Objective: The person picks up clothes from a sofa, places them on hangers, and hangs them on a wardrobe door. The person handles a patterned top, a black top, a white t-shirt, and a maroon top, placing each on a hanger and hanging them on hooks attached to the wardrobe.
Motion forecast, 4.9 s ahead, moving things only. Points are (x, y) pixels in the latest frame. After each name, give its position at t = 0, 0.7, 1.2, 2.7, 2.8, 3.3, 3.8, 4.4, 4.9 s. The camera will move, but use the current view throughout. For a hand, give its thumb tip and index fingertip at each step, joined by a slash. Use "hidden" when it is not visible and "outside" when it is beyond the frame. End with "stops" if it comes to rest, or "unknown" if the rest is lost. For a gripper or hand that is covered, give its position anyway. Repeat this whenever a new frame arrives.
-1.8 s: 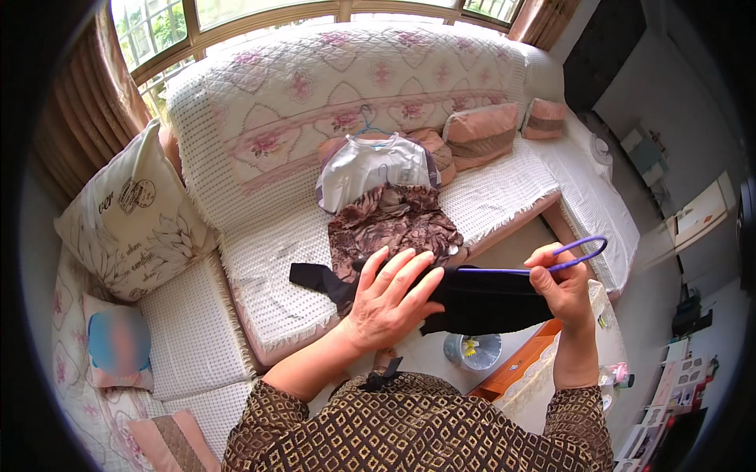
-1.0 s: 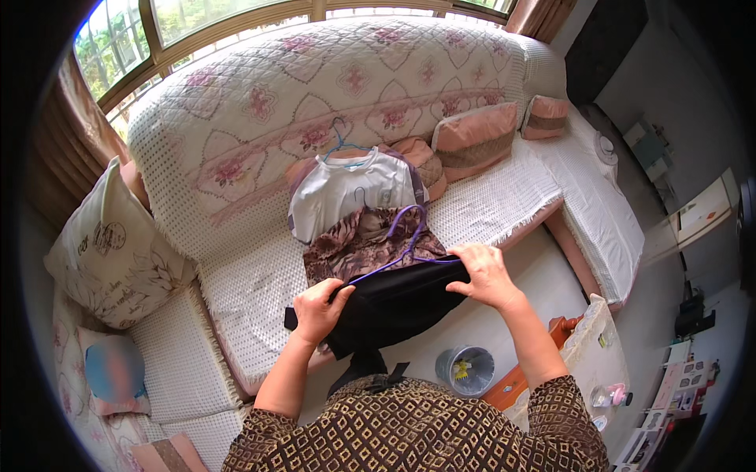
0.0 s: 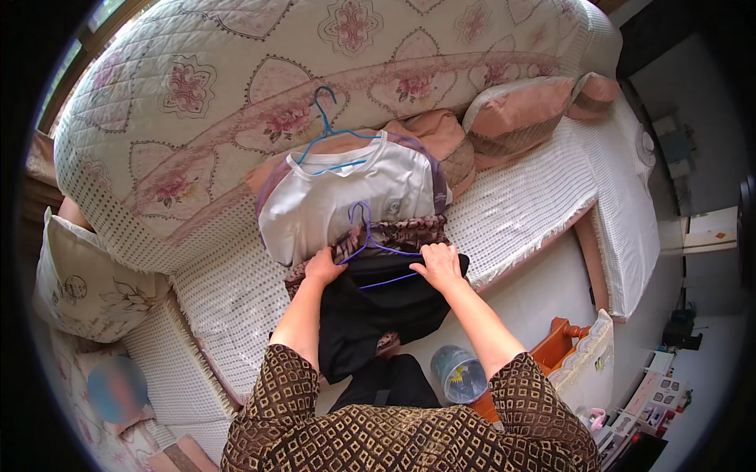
black top on purple hanger: (380, 302) (379, 300) (383, 292) (566, 390) (586, 381) (641, 346) (678, 298) (691, 283) (704, 271)
brown patterned top on purple hanger: (396, 236) (395, 243) (382, 239) (515, 328) (525, 325) (583, 309) (633, 279) (645, 334) (666, 233)
white t-shirt on blue hanger: (352, 195) (352, 195) (352, 195) (580, 266) (594, 276) (646, 279) (670, 251) (686, 243) (705, 243)
left hand: (347, 268)/(331, 252) (357, 271)/(346, 271) (344, 255)/(338, 253) (634, 265)/(634, 268) (646, 292)/(643, 299) (684, 333)/(679, 331) (689, 274)/(688, 264) (690, 253)/(693, 241) (706, 247)/(713, 242)
right hand: (414, 267)/(425, 257) (420, 259)/(427, 247) (425, 245)/(439, 239) (621, 379)/(626, 377) (630, 374)/(634, 372) (660, 333)/(666, 336) (681, 313)/(688, 315) (696, 302)/(701, 304) (709, 297)/(712, 301)

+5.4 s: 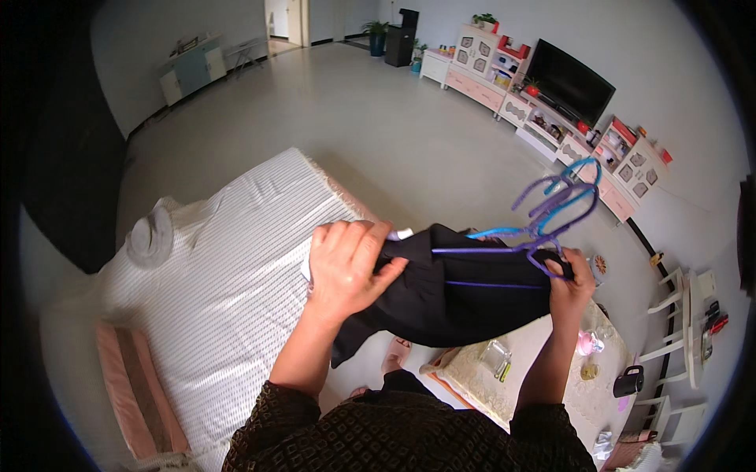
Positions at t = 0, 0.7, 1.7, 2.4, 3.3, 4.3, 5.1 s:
black top on purple hanger: (449, 295) (524, 172) (481, 79) (433, 49) (395, 28) (358, 17) (335, 14)
brown patterned top on purple hanger: (462, 383) (553, 196) hidden hidden (407, 27) (367, 15) (339, 12)
white t-shirt on blue hanger: (399, 236) (499, 141) (460, 69) (416, 45) (382, 27) (357, 15) (334, 13)
left hand: (397, 258)/(388, 224) (495, 144)/(496, 124) (463, 69)/(459, 60) (418, 45)/(416, 38) (384, 29)/(382, 24) (350, 18)/(349, 14) (328, 15)/(327, 12)
right hand: (545, 261)/(560, 253) (574, 187)/(583, 183) (508, 82)/(511, 79) (450, 50)/(452, 46) (406, 26)/(407, 25) (367, 16)/(367, 13) (343, 12)/(343, 11)

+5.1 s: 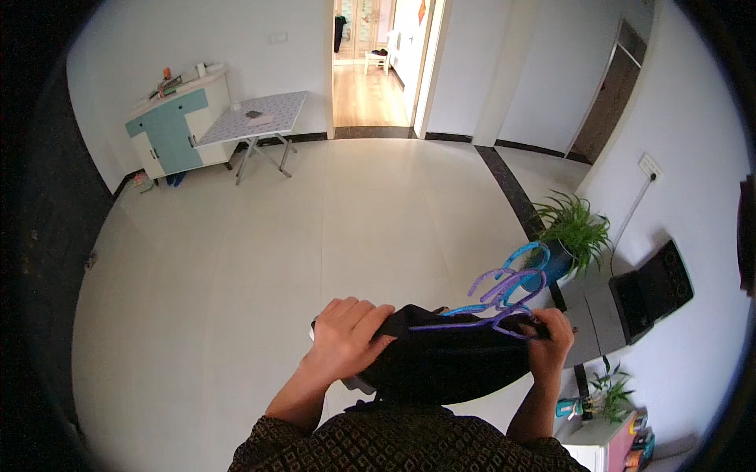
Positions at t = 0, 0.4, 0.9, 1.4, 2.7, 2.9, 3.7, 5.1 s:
black top on purple hanger: (443, 360) (411, 188) (397, 109) (395, 77) (379, 50) (376, 48) (370, 39) (343, 32)
brown patterned top on purple hanger: (483, 393) (449, 199) (424, 109) (412, 75) hidden hidden (373, 36) (344, 27)
white t-shirt on blue hanger: (455, 310) (415, 162) (399, 97) (394, 70) (378, 47) (376, 45) (370, 36) (341, 28)
left hand: (386, 335)/(388, 310) (377, 177)/(369, 160) (378, 101)/(371, 95) (381, 73)/(378, 68) (377, 48)/(375, 50) (375, 44)/(373, 46) (369, 35)/(368, 37) (339, 29)/(337, 30)
right hand: (521, 325)/(531, 315) (465, 175)/(467, 163) (431, 107)/(432, 101) (417, 73)/(417, 69) (387, 46)/(386, 45) (385, 45)/(383, 44) (377, 38)/(376, 35) (349, 31)/(351, 30)

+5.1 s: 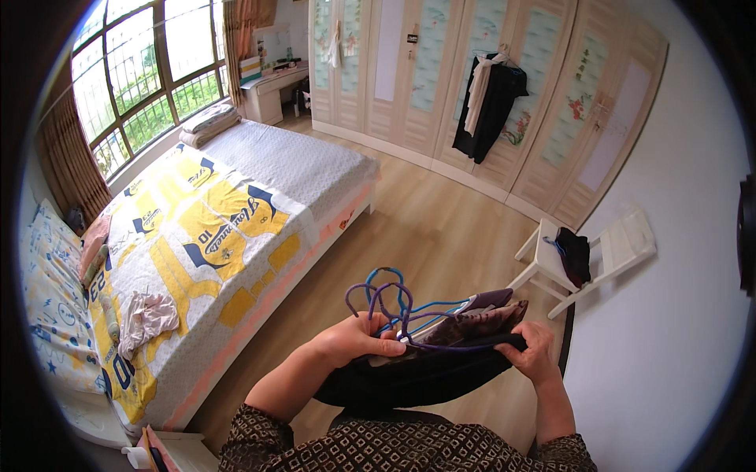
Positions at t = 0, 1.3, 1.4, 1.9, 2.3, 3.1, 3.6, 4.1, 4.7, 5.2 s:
black top on purple hanger: (425, 378) (447, 123) (446, 120) (430, 98) (420, 85) (371, 73) (349, 67) (333, 62) (321, 58) (326, 53)
brown patterned top on purple hanger: (467, 327) (408, 116) (409, 114) (413, 94) (403, 83) (350, 78) (333, 71) (328, 72) (310, 72) (325, 47)
white t-shirt on blue hanger: (443, 315) (417, 76) (418, 75) (410, 68) (401, 60) (352, 54) (333, 50) (326, 51) (318, 51) (303, 55)
left hand: (404, 349)/(384, 340) (416, 83)/(418, 87) (416, 82)/(419, 86) (408, 72)/(409, 77) (399, 64)/(398, 69) (352, 56)/(354, 59) (330, 52)/(333, 55) (323, 53)/(328, 55) (310, 50)/(315, 53) (302, 43)/(307, 45)
right hand: (492, 348)/(515, 337) (471, 112)/(481, 111) (469, 109)/(479, 108) (446, 88)/(453, 86) (432, 76)/(437, 74) (383, 64)/(389, 63) (359, 61)/(363, 58) (337, 58)/(337, 54) (334, 51)/(333, 49) (345, 36)/(346, 35)

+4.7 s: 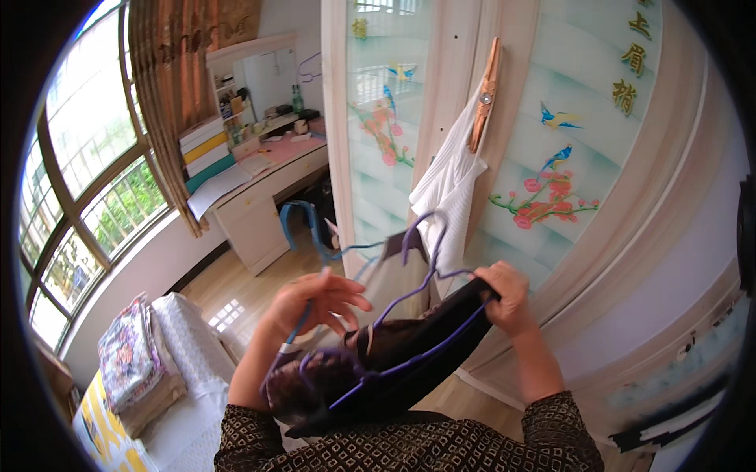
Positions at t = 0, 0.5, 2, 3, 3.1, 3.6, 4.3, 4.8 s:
black top on purple hanger: (408, 360) (421, 263) (417, 285) (355, 312) (346, 306) (286, 286) (279, 221) (320, 142)
brown patterned top on purple hanger: (343, 360) (395, 164) (434, 193) stops
white t-shirt on blue hanger: (378, 283) (288, 286) (295, 287) (243, 279) (234, 249) (218, 188) (249, 134) (257, 123)
left hand: (323, 267)/(357, 290) (274, 178)/(307, 179) (292, 210)/(310, 217) (244, 231)/(243, 258) (236, 223)/(234, 251) (215, 176)/(211, 196) (249, 108)/(258, 120) (264, 87)/(268, 95)
right hand: (478, 287)/(476, 272) (534, 165)/(538, 157) (492, 217)/(499, 207) (386, 235)/(384, 228) (373, 224)/(371, 217) (298, 239)/(302, 232) (279, 186)/(286, 184) (281, 113)/(291, 111)

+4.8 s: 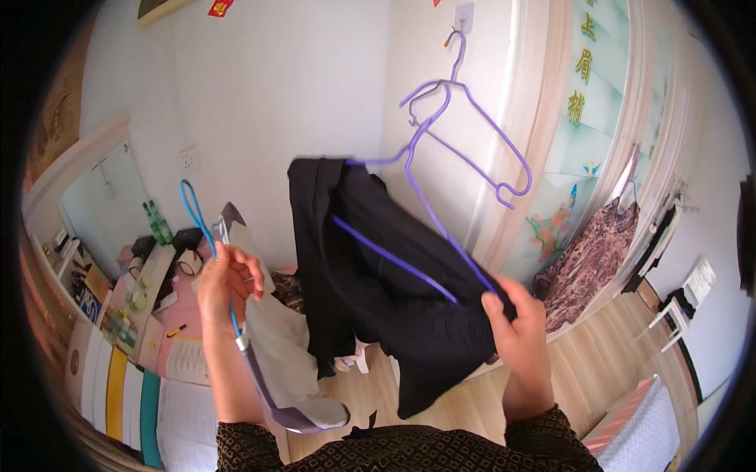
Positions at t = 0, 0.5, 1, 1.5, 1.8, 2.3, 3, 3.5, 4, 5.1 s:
black top on purple hanger: (396, 289) (394, 205) (423, 224) (439, 227) (439, 227) (439, 227) hidden hidden hidden hidden
white t-shirt on blue hanger: (278, 342) (271, 320) (291, 337) (321, 337) (388, 390) (536, 460) (627, 396) (661, 349) (681, 310) (686, 255)
left hand: (213, 242)/(238, 260) (252, 242)/(271, 264) (300, 238)/(322, 238) (368, 279)/(368, 253) (388, 383)/(404, 367) (510, 406)/(501, 404) (631, 350)/(623, 349) (656, 318)/(654, 313) (672, 284)/(669, 286) (683, 232)/(679, 234)
right hand: (486, 295)/(491, 278) (452, 134)/(462, 130) (471, 191)/(499, 162) (395, 368)/(396, 362) (484, 406)/(479, 400) (603, 457)/(599, 452) (648, 411)/(665, 392) (681, 368)/(688, 355) (697, 321)/(701, 310) (695, 258)/(697, 249)

